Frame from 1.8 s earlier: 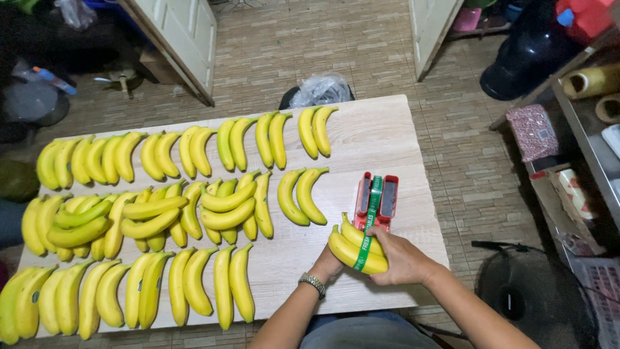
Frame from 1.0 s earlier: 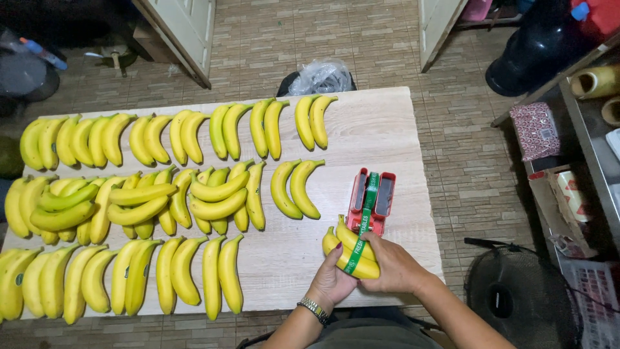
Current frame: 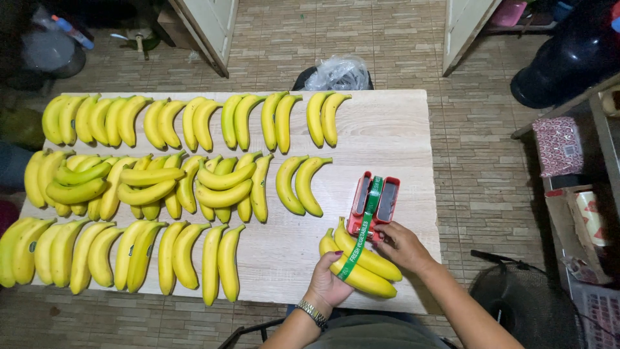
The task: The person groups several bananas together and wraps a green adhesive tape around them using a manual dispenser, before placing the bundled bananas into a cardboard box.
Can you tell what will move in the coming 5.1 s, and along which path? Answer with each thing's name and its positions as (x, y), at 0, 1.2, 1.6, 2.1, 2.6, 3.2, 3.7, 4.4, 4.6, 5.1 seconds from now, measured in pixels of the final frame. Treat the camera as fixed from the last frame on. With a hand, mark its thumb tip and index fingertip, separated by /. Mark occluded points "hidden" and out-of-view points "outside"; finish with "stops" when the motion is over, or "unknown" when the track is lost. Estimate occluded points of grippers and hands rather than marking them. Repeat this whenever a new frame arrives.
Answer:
pair of yellow bananas bundled together: (359, 264) (356, 275) (346, 289) (333, 293) (314, 293) (296, 262) (304, 246) (368, 304) outside outside
strip of green printed tape: (354, 257) (357, 269) (346, 281) (331, 295) (311, 302) (289, 265) (303, 247) (360, 295) (416, 348) outside
left hand: (344, 253)/(355, 240) (351, 275)/(358, 257) (332, 295)/(345, 265) (318, 303)/(337, 272) (293, 306)/(323, 257) (290, 245)/(293, 225) (295, 247)/(300, 231) (339, 287)/(350, 265) (350, 304)/(357, 297) (384, 348)/(388, 344)
right hand: (376, 244)/(372, 226) (363, 241)/(360, 248) (356, 252)/(350, 254) (336, 260)/(333, 265) (309, 264)/(308, 269) (297, 259)/(291, 240) (307, 245)/(311, 229) (368, 297)/(373, 284) outside/(425, 345) outside

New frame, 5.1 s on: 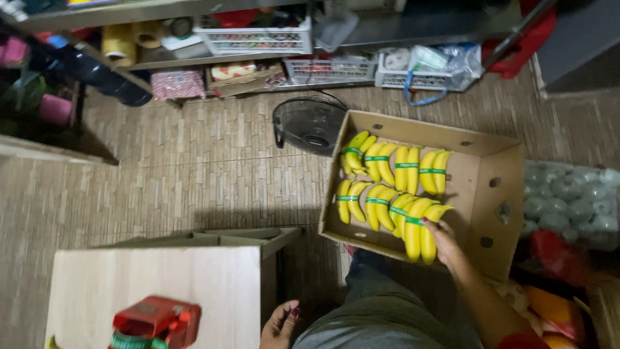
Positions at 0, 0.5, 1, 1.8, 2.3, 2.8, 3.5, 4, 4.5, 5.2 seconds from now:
pair of yellow bananas bundled together: (422, 229) (443, 228) (428, 222) (427, 222) hidden hidden hidden hidden hidden hidden
strip of green printed tape: (418, 222) (439, 224) (423, 218) (422, 220) hidden hidden hidden hidden hidden hidden
left hand: (295, 312)/(297, 301) (308, 291)/(312, 281) (326, 288)/(330, 281) (315, 296)/(316, 286) (274, 341)/(277, 332) outside outside outside outside outside
right hand: (423, 218)/(425, 216) (441, 222)/(443, 221) (426, 216)/(428, 216) (425, 207)/(436, 213) unknown

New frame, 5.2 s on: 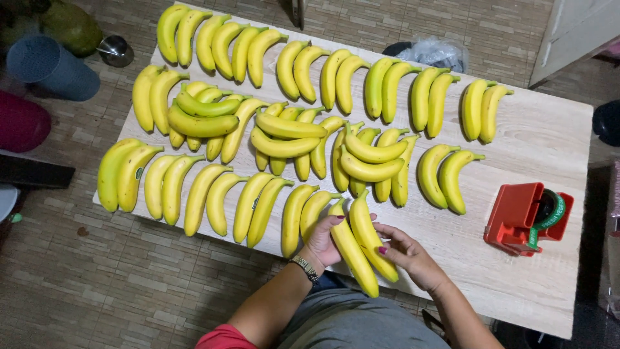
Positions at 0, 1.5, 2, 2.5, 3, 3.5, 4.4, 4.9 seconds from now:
long straight yellow banana: (352, 250) (368, 241) (358, 239) (363, 242) stops
yellow banana with small sticker: (370, 238) (382, 227) (365, 219) (376, 228) stops
plump yellow banana: (371, 171) (371, 171) (371, 171) (358, 170) (356, 168) (422, 239) (424, 245) (424, 252)
curved yellow banana with long stem: (374, 152) (374, 152) (374, 152) (356, 146) (357, 145) (443, 227) (467, 244) (469, 252)
left hand: (343, 220)/(370, 215) (373, 226)/(377, 222) (356, 226)/(340, 211) (345, 236)/(331, 217) (346, 240)/(338, 219) (343, 242)/(328, 221) (349, 253)/(333, 246) (368, 241)/(347, 240)
right hand: (381, 249)/(372, 226) (368, 266)/(377, 232) (364, 261)/(374, 220) (361, 193)/(368, 142) (359, 188)/(365, 140) (409, 253)/(445, 230) (423, 272)/(438, 257) (443, 261)/(449, 252)

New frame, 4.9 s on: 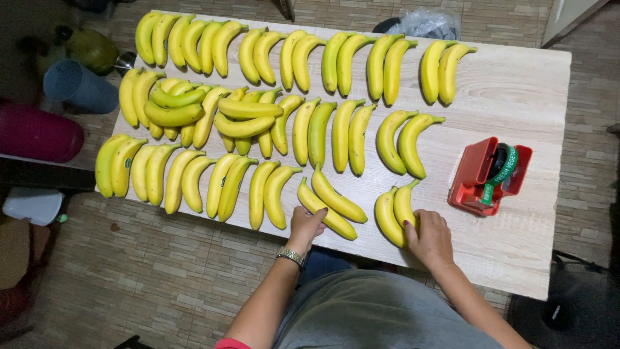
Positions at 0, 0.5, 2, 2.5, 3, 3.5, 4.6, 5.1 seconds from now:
long straight yellow banana: (325, 212) (324, 213) (342, 224) (315, 218) (310, 218) (384, 218) (380, 213) (380, 213)
yellow banana with small sticker: (336, 199) (336, 199) (336, 199) (336, 199) (336, 199) (336, 199) (345, 214) (346, 220)
plump yellow banana: (387, 218) (389, 221) (360, 210) (376, 189) (405, 187) (463, 220) (397, 208) (364, 202)
left hand: (326, 208)/(312, 210) (325, 209)/(310, 210) (348, 222)/(346, 209) (320, 214)/(310, 211) (312, 214)/(296, 203) (386, 219)/(374, 203) (346, 206)/(331, 192) (353, 213)/(346, 200)
right hand: (406, 225)/(414, 216) (413, 220)/(419, 209) (373, 239)/(363, 202) (384, 218)/(384, 182) (401, 216)/(412, 180) (458, 247)/(474, 216) (393, 239)/(400, 203) (377, 233)/(367, 197)

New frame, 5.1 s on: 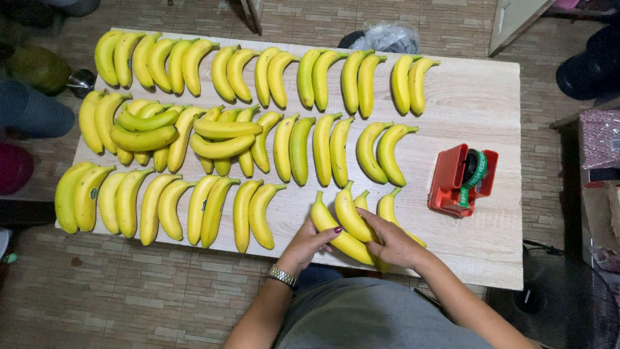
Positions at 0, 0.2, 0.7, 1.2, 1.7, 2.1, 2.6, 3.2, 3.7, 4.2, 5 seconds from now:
long straight yellow banana: (366, 221) (366, 221) (366, 221) (366, 221) (366, 221) (383, 236) (410, 248) (372, 239) (365, 237) (388, 236) (501, 261)
yellow banana with small sticker: (337, 236) (336, 232) (338, 215) (336, 227) (333, 217) stops
plump yellow banana: (353, 215) (350, 214) (359, 199) (428, 204) (444, 236) (441, 237) (411, 229) (379, 225) (375, 227) (391, 222) (467, 241)
left hand: (345, 228)/(334, 214) (342, 223)/(337, 208) (335, 210)/(336, 197) (340, 224)/(329, 212) (324, 212)/(322, 206) (377, 222)/(356, 208) (393, 236)/(379, 218) (375, 242)/(371, 223) (367, 231)/(381, 215) (383, 217)/(393, 212) (443, 204)/(456, 207)
right hand: (368, 245)/(355, 210) (369, 244)/(353, 210) (372, 207)/(363, 185) (433, 228)/(436, 196) (448, 262)/(448, 233) (445, 262)/(442, 232) (414, 254)/(412, 220) (368, 273)/(386, 225) (372, 272)/(381, 225) (389, 269)/(402, 224) (481, 286)/(464, 239)

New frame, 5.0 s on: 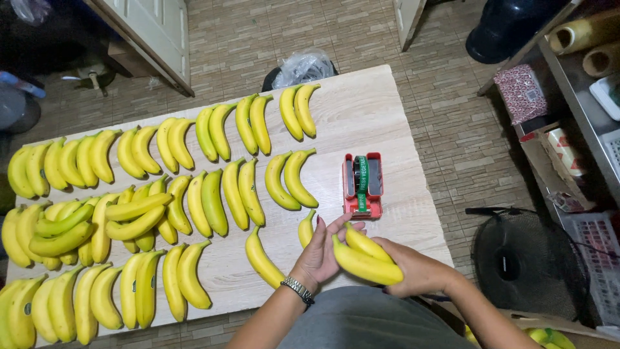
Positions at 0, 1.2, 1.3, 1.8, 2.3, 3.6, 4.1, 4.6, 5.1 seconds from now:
long straight yellow banana: (366, 266) (368, 234) (363, 237) (353, 232) (342, 234) (332, 239) (333, 242) (327, 231) (343, 238)
plump yellow banana: (367, 246) (334, 244) (336, 244) (333, 249) (325, 239) (323, 258) (323, 259) (323, 253) (338, 259)
left hand: (324, 221)/(352, 215) (337, 226)/(327, 219) (339, 231)/(333, 223) (336, 232)/(330, 225) (321, 228)/(327, 223) (320, 233)/(317, 214) (319, 238)/(316, 216) (324, 235)/(316, 214) (333, 241)/(328, 220)
right hand: (388, 287)/(365, 244) (351, 252)/(352, 233) (343, 249)/(349, 233) (343, 240)/(345, 229) (323, 265)/(338, 222) (344, 240)/(341, 233) (345, 251)/(333, 235) (321, 275)/(342, 233) (344, 280)/(352, 251)

